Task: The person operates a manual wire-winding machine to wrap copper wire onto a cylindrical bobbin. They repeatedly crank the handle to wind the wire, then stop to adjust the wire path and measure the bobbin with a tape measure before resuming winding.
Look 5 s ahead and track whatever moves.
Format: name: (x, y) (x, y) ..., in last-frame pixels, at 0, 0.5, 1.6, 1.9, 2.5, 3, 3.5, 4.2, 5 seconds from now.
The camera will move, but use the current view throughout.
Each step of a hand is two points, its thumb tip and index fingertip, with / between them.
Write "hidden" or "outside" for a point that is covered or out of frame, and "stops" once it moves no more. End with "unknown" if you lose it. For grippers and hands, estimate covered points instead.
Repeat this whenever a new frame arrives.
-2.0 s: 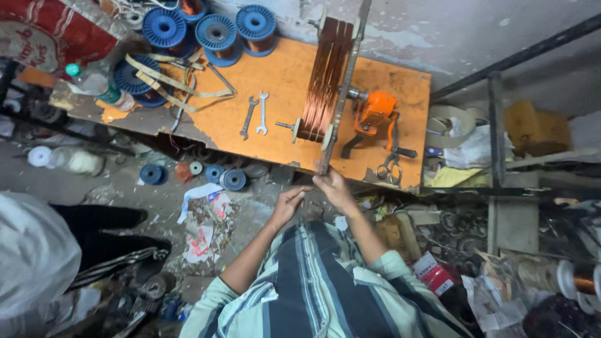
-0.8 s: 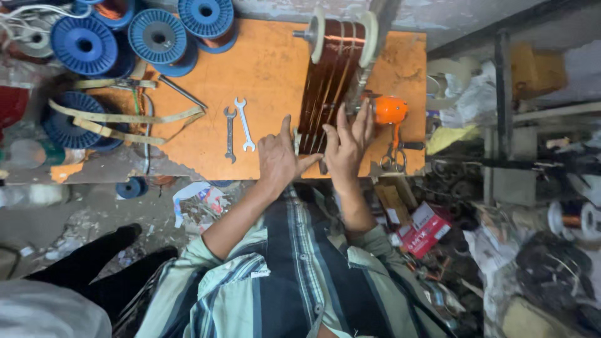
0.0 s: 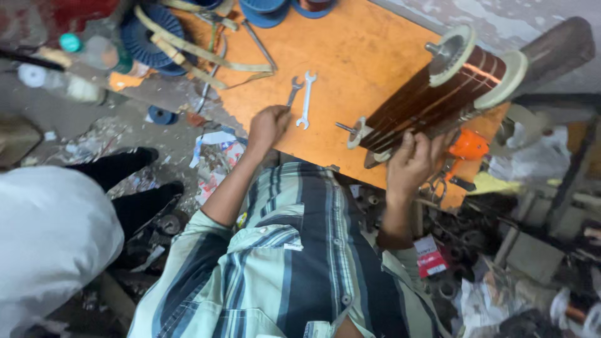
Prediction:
copper wire coil: (434, 101) (426, 92) (427, 82) (420, 88) (416, 86) (415, 82) (425, 79) (432, 72) (435, 82)
left hand: (290, 114)/(286, 108) (303, 58)/(301, 58) (383, 134)/(378, 132) (380, 128)/(374, 130) (373, 133)/(372, 132) (386, 139)/(390, 132) (411, 138)/(409, 131) (402, 126)/(395, 122) (403, 138)/(413, 127)
right hand: (409, 132)/(415, 135) (401, 128)/(404, 130) (404, 126)/(408, 127) (407, 131)/(414, 118) (412, 138)/(418, 135) (396, 133)/(391, 127) (388, 137)/(387, 136) (413, 130)/(418, 124) (421, 189)/(429, 192)

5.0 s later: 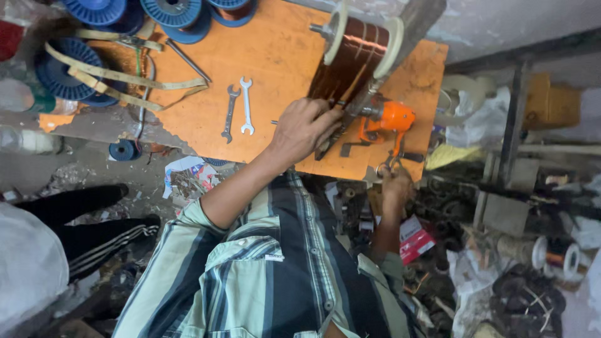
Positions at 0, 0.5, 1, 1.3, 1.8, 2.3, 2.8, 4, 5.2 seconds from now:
copper wire coil: (347, 66) (355, 63) (348, 67) (347, 65) (353, 84) (370, 89) (370, 97) (349, 90) (349, 90)
wooden winding arm with two cream bobbins: (368, 92) (368, 92) (368, 92) (368, 92) (374, 94) (394, 95) (393, 107) (376, 96) (376, 96)
metal scissors: (393, 163) (348, 199) (344, 175) (340, 174) (386, 183) (384, 154) stops
left hand: (334, 126)/(339, 113) (331, 123)/(329, 112) (329, 119)/(328, 111) (326, 119)/(323, 113) (293, 137)/(295, 130) (303, 148)/(305, 142) (297, 152)/(301, 147) (213, 99)/(212, 90) (251, 140)/(254, 140)
right hand: (383, 170)/(391, 171) (350, 225)/(353, 228) (353, 209)/(337, 206) (337, 198)/(336, 201) (378, 201)/(379, 205) (353, 190)/(351, 179) (361, 186)/(355, 177) (315, 214)/(312, 208) (304, 182)/(296, 176)

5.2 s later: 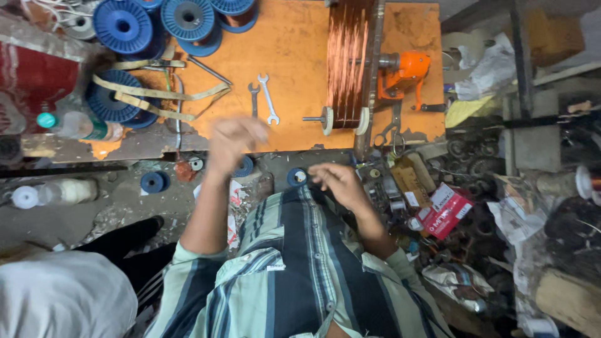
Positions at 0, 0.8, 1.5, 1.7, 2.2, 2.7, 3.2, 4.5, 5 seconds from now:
metal scissors: (393, 128) (393, 128) (393, 128) (393, 128) (393, 128) (399, 110) (371, 239) (386, 119) (386, 119)
left hand: (261, 134)/(263, 134) (341, 166)/(344, 157) (332, 165)/(340, 154) (334, 171)/(344, 157) (330, 161)/(336, 152) (318, 192)/(321, 185) (337, 242)/(338, 234) (328, 202)/(329, 199) (268, 186)/(267, 182)
right hand: (319, 169)/(310, 165) (360, 187)/(355, 178) (352, 172)/(349, 165) (338, 180)/(333, 176) (323, 184)/(323, 183) (376, 115)/(381, 116) (379, 245)/(379, 237) (371, 150)/(372, 139) (391, 171)/(390, 165)

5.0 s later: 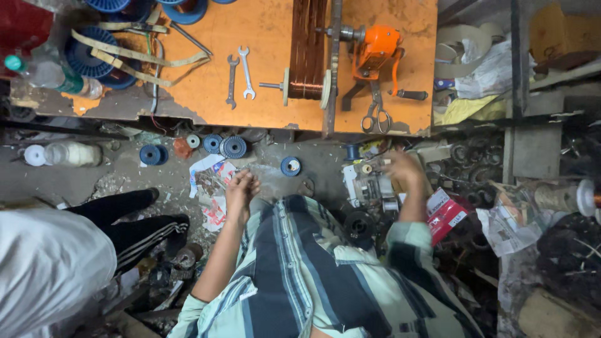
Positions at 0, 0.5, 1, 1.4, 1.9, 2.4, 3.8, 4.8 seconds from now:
copper wire coil: (309, 47) (309, 47) (309, 47) (309, 47) (309, 47) (309, 47) (309, 47) (299, 32)
shiny silver wrench: (246, 73) (246, 73) (246, 73) (246, 73) (246, 73) (246, 73) (246, 73) (243, 88)
left hand: (250, 177)/(250, 172) (268, 146)/(271, 142) (273, 129)/(282, 127) (297, 156)/(307, 151) (278, 163)/(280, 150) (279, 146)/(281, 145) (278, 145)/(280, 138) (247, 103)/(245, 106)
right hand: (380, 167)/(380, 161) (356, 105)/(356, 100) (352, 97)/(355, 92) (342, 96)/(349, 92) (352, 102)/(353, 101) (280, 143)/(277, 139) (290, 146)/(286, 143) (314, 103)/(331, 81)

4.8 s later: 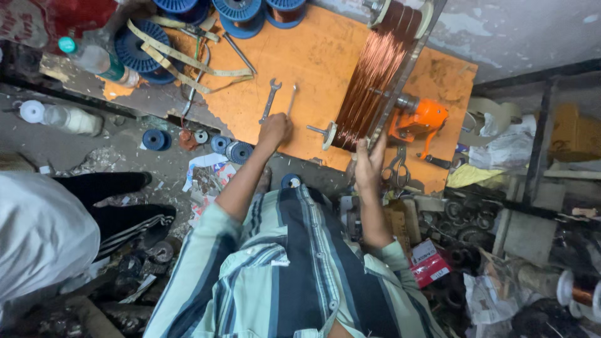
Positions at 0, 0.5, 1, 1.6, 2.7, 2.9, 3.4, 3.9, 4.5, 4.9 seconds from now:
copper wire coil: (376, 77) (373, 77) (379, 78) (383, 78) (387, 76) (395, 81) (416, 86) (407, 87) (411, 99) (410, 71)
wooden winding arm with two cream bobbins: (395, 94) (392, 94) (399, 94) (403, 96) (406, 94) (413, 100) (436, 102) (427, 106) (427, 105) (506, 125)
shiny silver wrench: (291, 103) (312, 147) (321, 154) (323, 105) (311, 108) stops
left hand: (289, 117)/(285, 119) (299, 172)/(304, 153) (311, 185)/(320, 162) (339, 58)/(334, 73) (328, 142)/(333, 131) (340, 144)/(343, 134) (349, 122)/(353, 138) (337, 124)/(336, 138) (405, 73)/(415, 68) (387, 36)/(391, 23)
right hand: (362, 139)/(381, 122) (358, 136)/(368, 122) (363, 137)/(374, 122) (364, 142)/(372, 126) (372, 143)/(384, 127) (383, 149)/(387, 133) (403, 156)/(402, 140) (388, 162)/(394, 142) (365, 152)/(376, 136) (349, 113)/(392, 94)

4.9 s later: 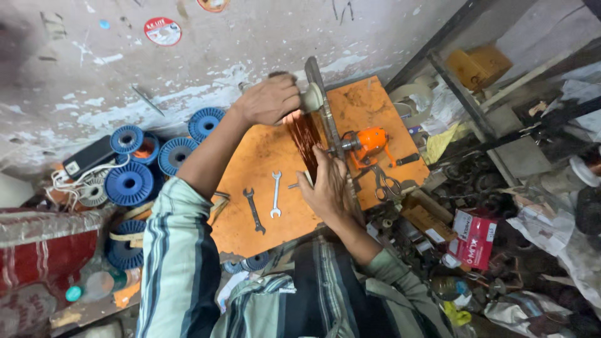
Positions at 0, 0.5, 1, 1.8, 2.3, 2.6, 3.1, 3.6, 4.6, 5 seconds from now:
copper wire coil: (302, 133) (285, 151) (294, 154) (345, 251) (386, 280) (435, 282) outside hidden hidden hidden
left hand: (293, 114)/(291, 105) (262, 135)/(270, 125) (266, 144)/(274, 134) (295, 245)/(301, 239) (336, 275)/(334, 273) (436, 274)/(426, 273) (449, 218)/(455, 190) (409, 218)/(418, 194) (360, 235)/(372, 218) (325, 219)/(332, 205)
right hand: (299, 176)/(318, 148) (302, 167)/(304, 145) (322, 156)/(324, 151) (405, 259)/(395, 252) (451, 304)/(426, 266) (444, 320)/(421, 301) outside unknown

